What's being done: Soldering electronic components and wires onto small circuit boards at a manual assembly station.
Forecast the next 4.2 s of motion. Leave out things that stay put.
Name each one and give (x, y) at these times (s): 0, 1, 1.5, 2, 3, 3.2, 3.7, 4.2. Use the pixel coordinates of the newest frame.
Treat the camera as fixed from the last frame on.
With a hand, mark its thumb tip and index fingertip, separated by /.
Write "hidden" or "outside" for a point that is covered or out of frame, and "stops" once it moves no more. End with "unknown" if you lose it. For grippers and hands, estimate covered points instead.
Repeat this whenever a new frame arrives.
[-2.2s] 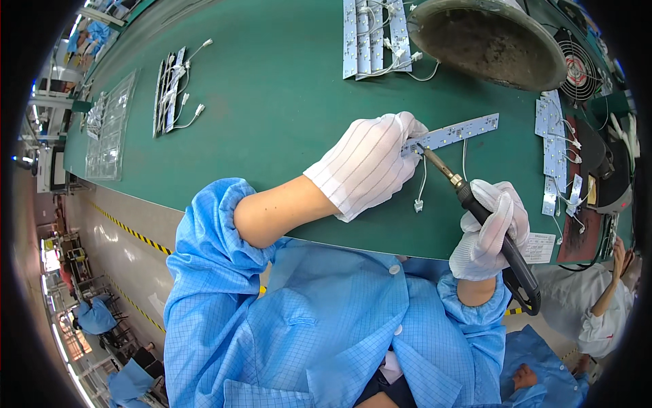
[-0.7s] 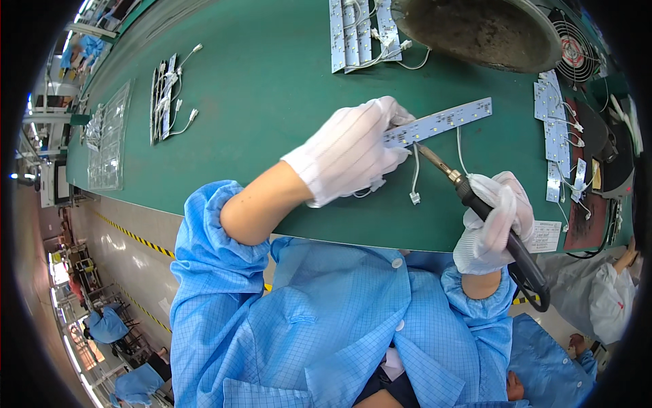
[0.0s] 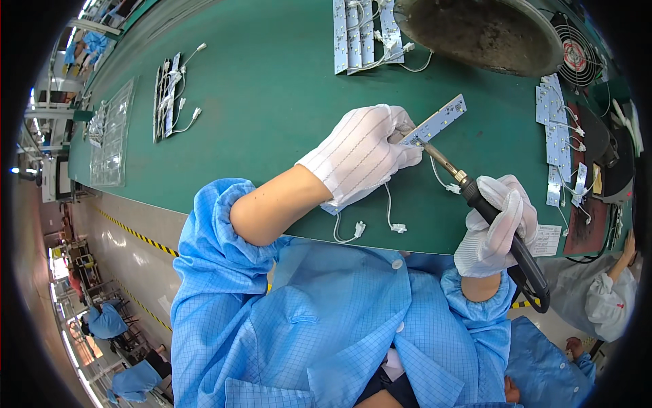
black soldering iron: (485, 208) (484, 211) (483, 210) (487, 211) (504, 201) (507, 201) (498, 203) (493, 205)
LED strip board with wires: (395, 151) (396, 152) (395, 152) (391, 149) (379, 164) (376, 169) (371, 181) (371, 182)
left hand: (415, 157)/(400, 140) (418, 155)/(396, 142) (418, 157)/(399, 139) (416, 151)/(393, 139) (396, 163)/(361, 131) (422, 148)/(396, 106) (418, 157)/(419, 132) (418, 159)/(413, 133)
right hand: (485, 189)/(509, 189) (473, 195)/(507, 190) (470, 201)/(501, 189) (485, 190)/(511, 187) (499, 189)/(530, 191) (494, 186)/(530, 188) (497, 187)/(526, 185) (495, 188)/(525, 184)

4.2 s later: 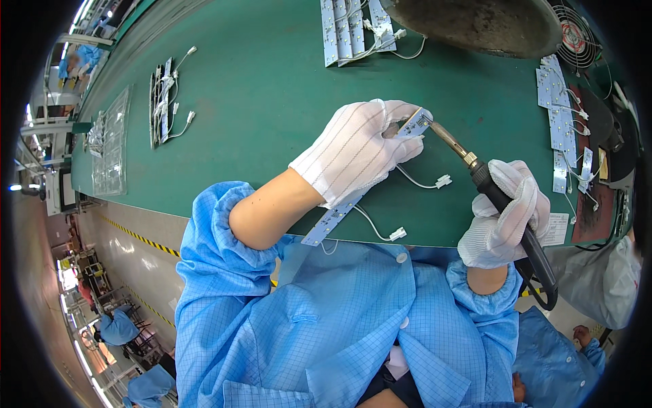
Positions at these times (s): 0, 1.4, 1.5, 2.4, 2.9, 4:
black soldering iron: (496, 195) (505, 186) (494, 180) (496, 170) (500, 187) (512, 183)
LED strip board with wires: (369, 175) (354, 167) (338, 172) (145, 114) hidden hidden
LED strip board with wires: (329, 22) (329, 22) (329, 22) (329, 22) (324, 13) (393, 127)
left hand: (416, 150)/(410, 122) (351, 190)/(345, 138) (342, 189)/(332, 144) (132, 87)/(131, 84) (344, 39)/(324, 44) (397, 147)/(393, 120)
right hand: (497, 176)/(529, 172) (510, 174)/(528, 163) (511, 177)/(516, 158) (520, 164)/(499, 149) (487, 171)/(509, 147) (513, 172)/(532, 149)

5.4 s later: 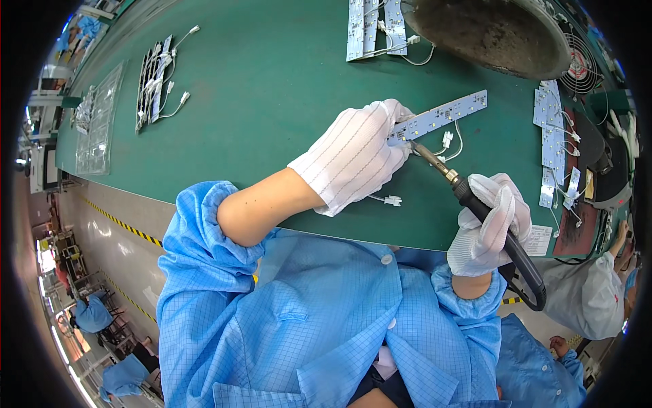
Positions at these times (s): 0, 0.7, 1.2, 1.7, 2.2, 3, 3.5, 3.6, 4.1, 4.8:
black soldering iron: (477, 207) (473, 209) (503, 200) (487, 207) (484, 206) (489, 207) (486, 206) (485, 206) (508, 199) (500, 208)
LED strip board with wires: (402, 133) (400, 133) (390, 152) (396, 146) (396, 147) (394, 145) (393, 146) (391, 146) (375, 168) (373, 176)
left hand: (404, 151)/(402, 128) (398, 148)/(396, 129) (414, 158)/(396, 128) (418, 147)/(401, 133) (420, 147)/(401, 133) (420, 153)/(396, 131) (420, 154)/(392, 135) (419, 157)/(391, 132) (431, 141)/(404, 121) (422, 152)/(424, 132)
right hand: (474, 189)/(502, 187) (475, 192)/(494, 180) (498, 186)/(531, 188) (490, 185)/(514, 186) (485, 185)/(509, 193) (482, 189)/(514, 191) (481, 189)/(509, 189) (487, 188)/(513, 182) (499, 181)/(537, 191) (491, 191)/(528, 189)

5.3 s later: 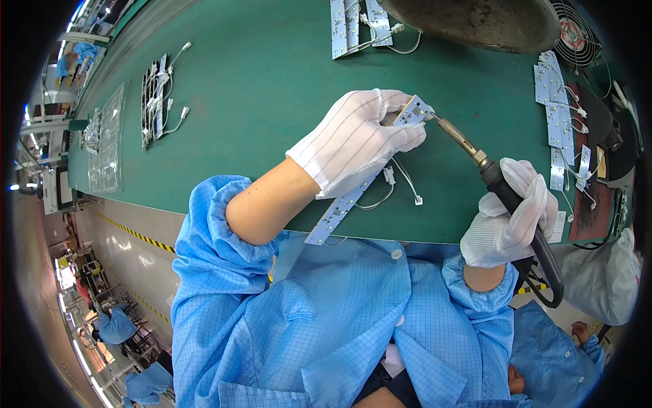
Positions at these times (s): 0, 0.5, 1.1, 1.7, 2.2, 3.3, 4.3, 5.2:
black soldering iron: (505, 194) (500, 192) (513, 186) (506, 184) (502, 177) (511, 215) (510, 218) (498, 214)
LED strip board with wires: (368, 170) (369, 170) (369, 163) (126, 118) hidden hidden hidden hidden
bunch of wired LED strips: (154, 100) (154, 100) (154, 100) (154, 100) (152, 95) outside outside outside
left hand: (417, 139)/(417, 117) (417, 136)/(416, 117) (382, 151)/(361, 89) (124, 121)/(125, 113) (177, 101)/(157, 101) outside outside (282, 13)/(294, 17)
right hand: (497, 177)/(534, 170) (494, 173)/(525, 176) (511, 167)/(536, 165) (502, 178)/(539, 164) (490, 164)/(525, 146) (513, 209)/(514, 186) (503, 207)/(508, 184) (487, 195)/(497, 179)

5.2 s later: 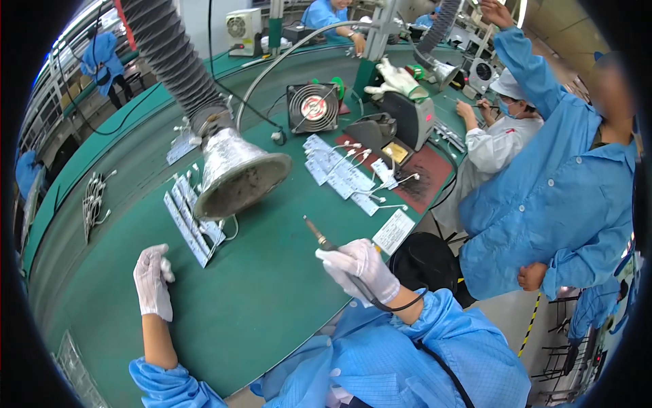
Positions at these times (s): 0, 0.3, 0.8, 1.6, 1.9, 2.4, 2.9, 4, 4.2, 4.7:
black soldering iron: (344, 265) (336, 263) (336, 260) (342, 256) (352, 254) (351, 245) (351, 245) (346, 261) stops
left hand: (156, 249)/(163, 248) (154, 249)/(162, 255) (134, 251)/(156, 274) (147, 349)/(115, 295) (197, 387)/(151, 376) (188, 367)/(156, 362) (169, 371)/(149, 361) (143, 287)/(129, 277) (137, 225)/(118, 214) (143, 159)/(135, 178)
right hand: (331, 264)/(323, 254) (325, 266)/(319, 256) (325, 268)/(317, 251) (337, 267)/(332, 271) (341, 251)/(333, 235) (338, 246)/(332, 228) (339, 245)/(332, 229) (334, 264)/(325, 250) (333, 265)/(325, 249) (335, 266)/(329, 253)

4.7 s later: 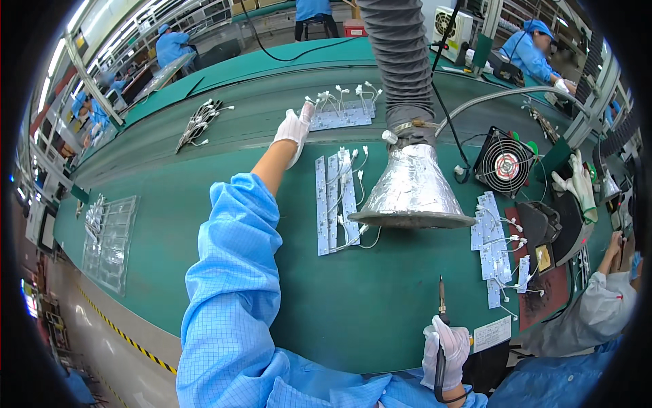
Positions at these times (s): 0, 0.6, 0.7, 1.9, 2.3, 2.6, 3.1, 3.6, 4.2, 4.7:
black soldering iron: (443, 339) (445, 337) (446, 336) (450, 341) (447, 338) (443, 339) (446, 341) (445, 337) (445, 302) (448, 299)
bunch of wired LED strips: (338, 116) (345, 117) (344, 116) (237, 252) (231, 246) (250, 233) (297, 211) (290, 208) (298, 206) (298, 206)
LED strip board with wires: hidden hidden hidden hidden hidden hidden hidden (275, 208) (273, 209) (284, 249)
left hand: (323, 105)/(304, 116) (335, 107)/(315, 107) (334, 106)/(317, 108) (262, 254)/(233, 223) (300, 250)/(270, 232) (289, 246)/(276, 239) (322, 241)/(323, 225) (297, 225)/(279, 207) (272, 214)/(267, 216) (265, 283)/(262, 260)
right hand: (435, 333)/(440, 320) (435, 335)/(441, 320) (434, 335)/(440, 320) (440, 331)/(443, 316) (438, 333)/(444, 317) (439, 332)/(443, 319) (440, 334)/(444, 323) (438, 333)/(445, 320) (432, 289)/(430, 273) (437, 288)/(440, 270)

